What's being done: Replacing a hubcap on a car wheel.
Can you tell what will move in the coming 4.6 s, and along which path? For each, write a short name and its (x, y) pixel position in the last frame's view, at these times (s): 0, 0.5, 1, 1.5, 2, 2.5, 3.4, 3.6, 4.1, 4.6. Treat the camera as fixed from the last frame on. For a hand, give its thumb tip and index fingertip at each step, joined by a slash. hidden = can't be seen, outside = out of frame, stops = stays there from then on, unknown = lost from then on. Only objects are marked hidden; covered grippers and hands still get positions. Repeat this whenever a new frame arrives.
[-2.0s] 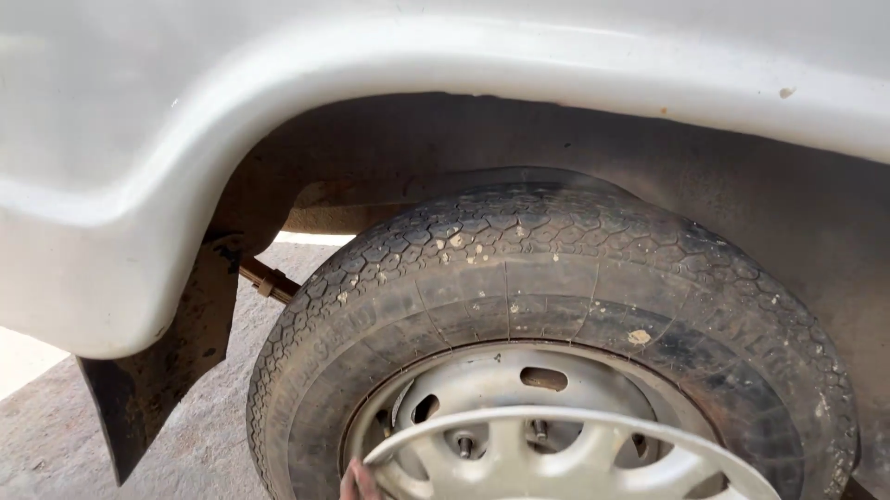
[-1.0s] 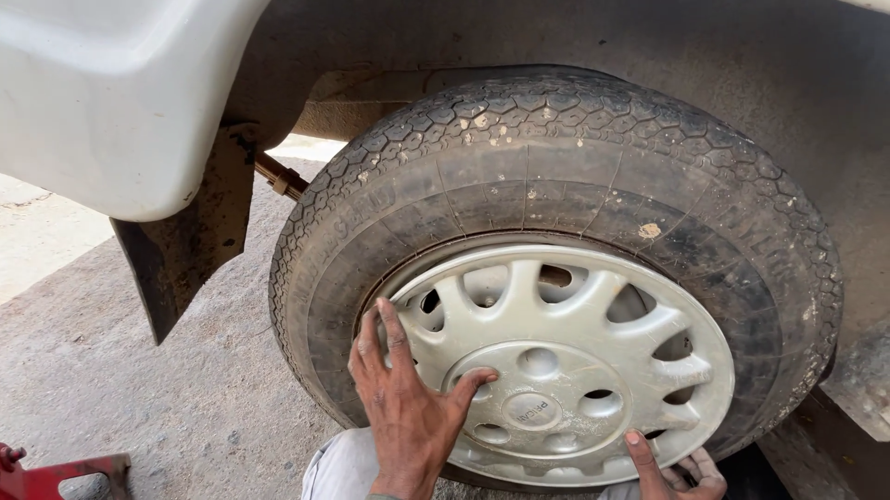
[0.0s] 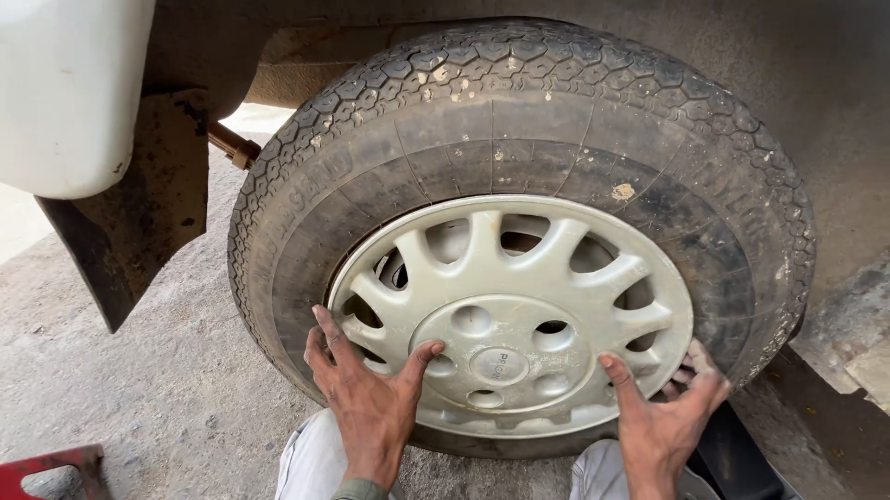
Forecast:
silver plastic hubcap: (506, 333) (502, 316) (505, 320) (521, 315) (496, 336) (500, 339) (501, 344) (519, 344) (517, 346) (493, 344)
left hand: (444, 348)/(311, 313) (430, 347)/(312, 326) (423, 339)/(301, 330) (423, 338)/(306, 319) (419, 351)/(300, 332) (420, 354)/(303, 319) (428, 354)/(320, 305) (430, 348)/(314, 300) (440, 353)/(335, 295) (433, 356)/(326, 293)
right hand: (603, 359)/(689, 348) (607, 326)/(693, 299) (599, 319)/(683, 286) (638, 313)/(711, 296) (616, 331)/(689, 323) (621, 341)/(690, 327) (656, 352)/(678, 350) (667, 364)/(684, 365) (664, 371)/(680, 371) (644, 374)/(663, 366)

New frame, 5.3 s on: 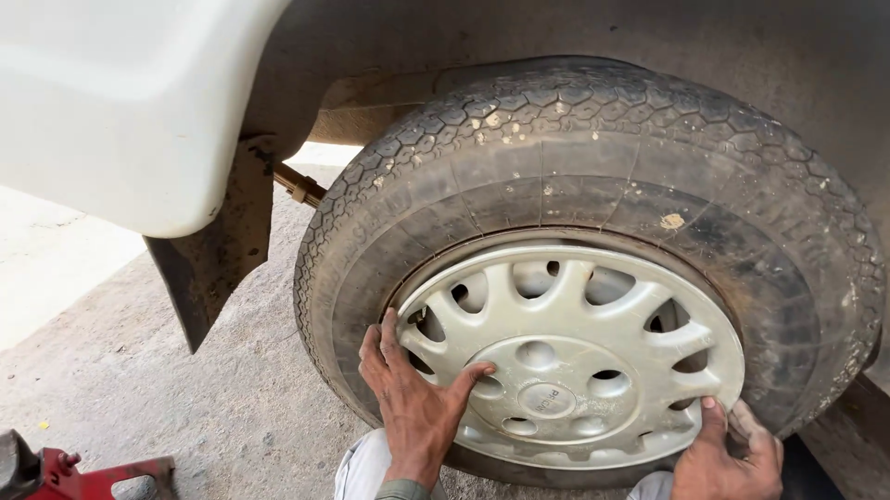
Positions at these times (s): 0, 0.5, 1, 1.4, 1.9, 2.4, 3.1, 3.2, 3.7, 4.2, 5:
silver plastic hubcap: (560, 369) (551, 371) (546, 366) (547, 350) (547, 347) (570, 359) (564, 358) (547, 355) (541, 354) (547, 365) (551, 366)
left hand: (493, 363)/(386, 310) (495, 369)/(373, 334) (477, 375)/(372, 351) (476, 384)/(387, 375) (476, 378)/(387, 364) (481, 381)/(386, 365) (478, 381)/(387, 363) (476, 380)/(385, 364) (471, 383)/(382, 369) (474, 384)/(377, 361) (487, 376)/(387, 333)
right hand: (707, 406)/(727, 407) (703, 399)/(720, 407) (699, 392)/(716, 400) (705, 384)/(720, 388) (692, 395)/(722, 381) (693, 408)/(721, 396) (695, 408)/(732, 390) (693, 403)/(729, 387) (689, 400)/(719, 380) (680, 410)/(709, 406) (663, 430)/(680, 435)

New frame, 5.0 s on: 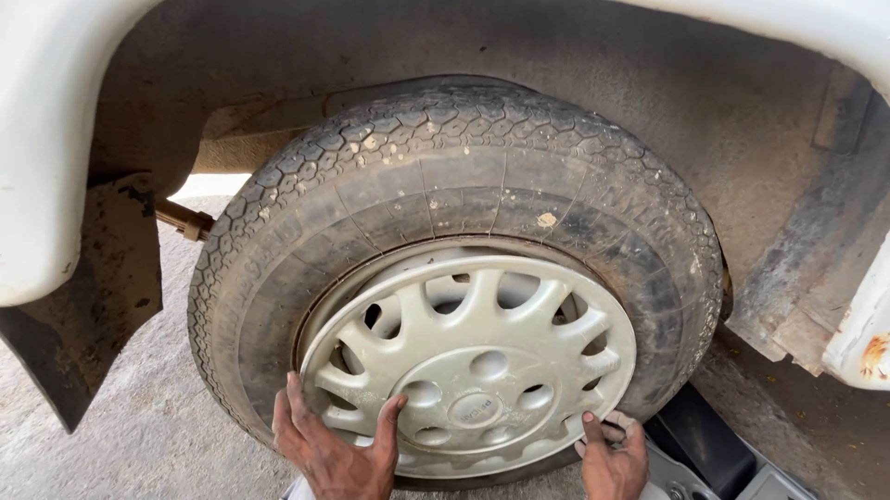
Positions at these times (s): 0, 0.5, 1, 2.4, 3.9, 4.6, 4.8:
left hand: (402, 402)/(288, 377) (400, 399)/(287, 380) (399, 395)/(284, 380) (399, 399)/(290, 383) (392, 407)/(288, 402) (400, 410)/(303, 419) (403, 411)/(309, 421)
right hand: (585, 418)/(601, 419) (588, 415)/(600, 412) (596, 405)/(613, 404) (596, 408)/(613, 406) (610, 379)/(628, 373) (621, 362)/(641, 354) (621, 364)/(643, 354)

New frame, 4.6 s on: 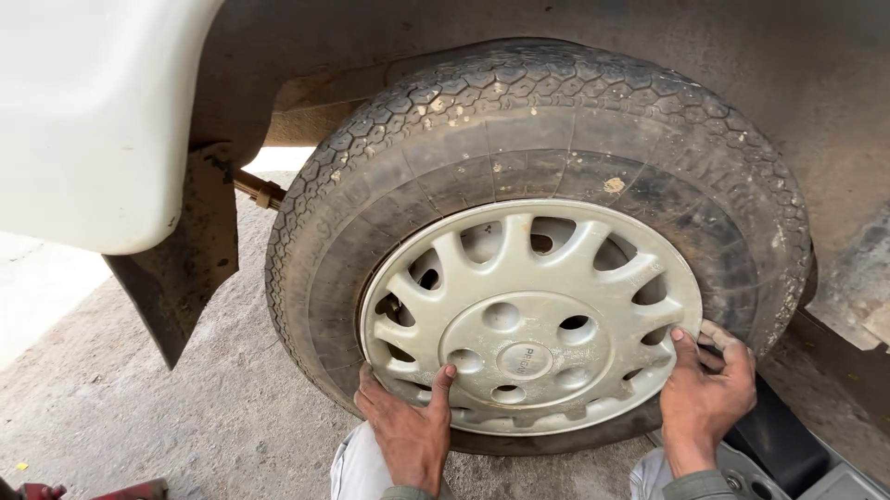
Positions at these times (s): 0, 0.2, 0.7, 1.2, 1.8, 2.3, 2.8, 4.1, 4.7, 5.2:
left hand: (448, 365)/(358, 369) (451, 366)/(364, 371) (453, 365)/(360, 358) (452, 367)/(356, 352) (448, 366)/(353, 352) (447, 365)/(350, 352) (443, 368)/(346, 354) (445, 365)/(351, 358) (446, 366)/(353, 360) (448, 367)/(354, 365)
right hand: (674, 332)/(697, 325) (675, 333)/(699, 325) (673, 336)/(696, 328) (670, 334)/(691, 325) (662, 340)/(687, 329) (558, 379)/(568, 377) (558, 364)/(557, 378) (582, 350)/(574, 349) (580, 341)/(572, 345) (579, 341)/(567, 345)

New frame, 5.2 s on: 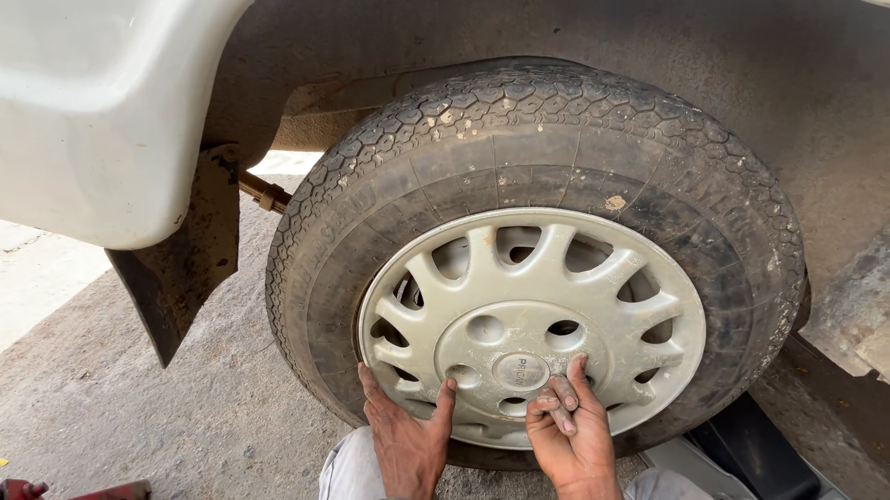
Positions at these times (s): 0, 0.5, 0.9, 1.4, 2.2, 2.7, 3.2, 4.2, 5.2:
silver plastic hubcap: (528, 340) (525, 344) (523, 345) (525, 359) (539, 393) (545, 386) (542, 386) (535, 366) (571, 416)
left hand: (451, 383)/(357, 376) (450, 381)/(349, 364) (449, 382)/(349, 359) (449, 380)/(347, 357) (465, 395)/(351, 355) (466, 395)/(355, 352) (469, 392)/(362, 348) (472, 391)/(393, 340) (465, 422)/(419, 356)
right hand: (583, 364)/(571, 367) (588, 370)/(575, 385) (588, 372)/(579, 399) (584, 395)/(572, 409) (586, 440)/(548, 411) (592, 431)/(557, 409) (592, 429)/(555, 416) (595, 398)/(572, 416) unknown

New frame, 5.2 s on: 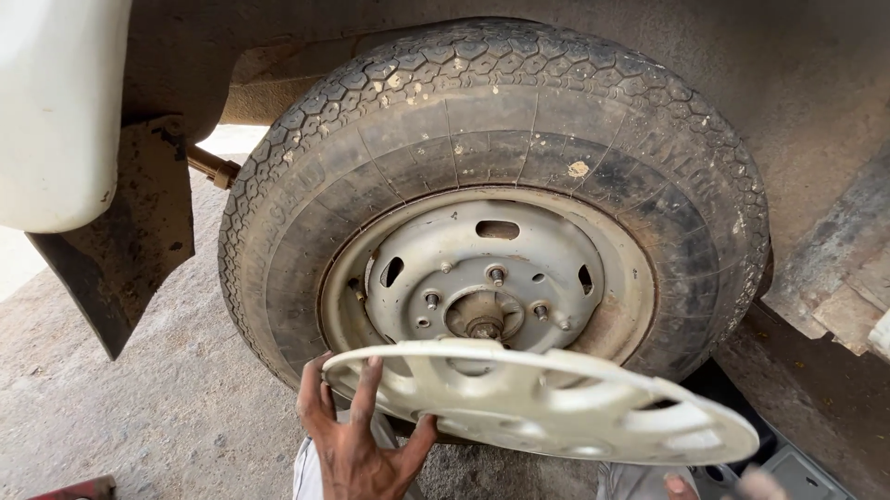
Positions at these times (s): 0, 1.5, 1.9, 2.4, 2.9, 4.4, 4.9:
silver plastic hubcap: (535, 406) (506, 367) (505, 366) (533, 393) (529, 381) (496, 347) (489, 348)
left hand: (424, 418)/(365, 352) (367, 339)/(337, 317) (362, 339)/(337, 317) (356, 442)/(355, 437) (348, 413)/(330, 385) (331, 337)/(318, 338) (434, 403)/(329, 333)

